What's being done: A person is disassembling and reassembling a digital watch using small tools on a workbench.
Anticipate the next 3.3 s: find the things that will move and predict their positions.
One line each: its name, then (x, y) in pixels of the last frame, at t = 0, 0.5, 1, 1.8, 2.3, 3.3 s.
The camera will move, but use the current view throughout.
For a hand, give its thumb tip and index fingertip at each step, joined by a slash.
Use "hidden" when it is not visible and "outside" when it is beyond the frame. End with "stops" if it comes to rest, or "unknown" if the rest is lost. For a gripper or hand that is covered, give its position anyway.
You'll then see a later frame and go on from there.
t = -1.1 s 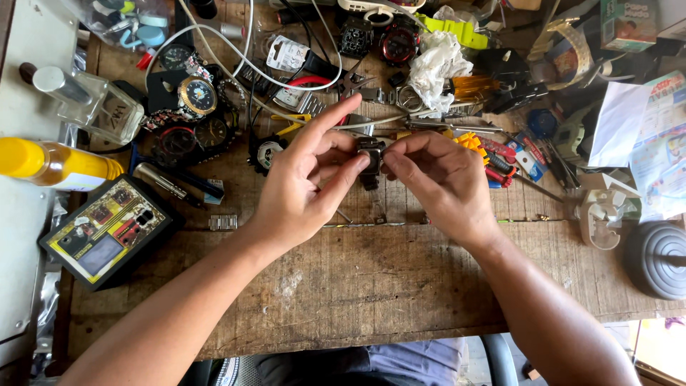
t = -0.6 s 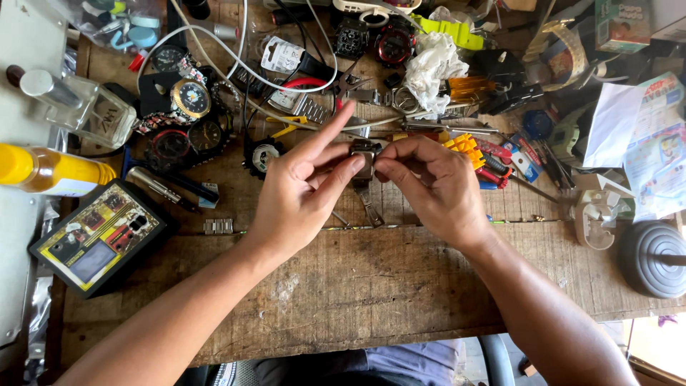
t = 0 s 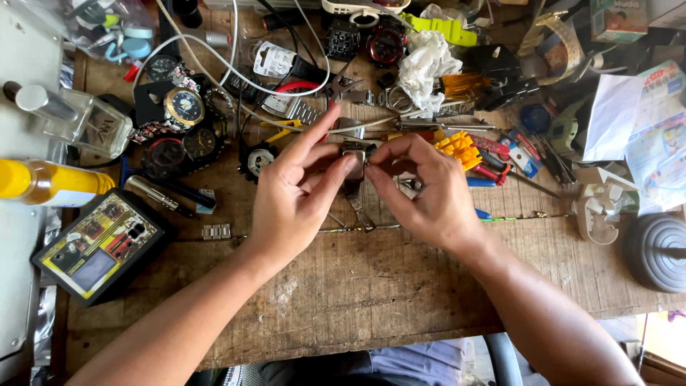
digital watch with metal band: (354, 163) (356, 167) (355, 169) (353, 166) (351, 154) (185, 91)
left hand: (354, 168)/(337, 109) (357, 175)/(338, 115) (358, 177)/(346, 127) (354, 173)/(347, 128) (354, 174)/(336, 120) (178, 137)/(178, 84)
right hand: (374, 170)/(377, 163) (375, 168)/(376, 165) (374, 171)/(373, 165) (375, 169)/(373, 163) (363, 183)/(370, 153) (401, 178)/(397, 172)

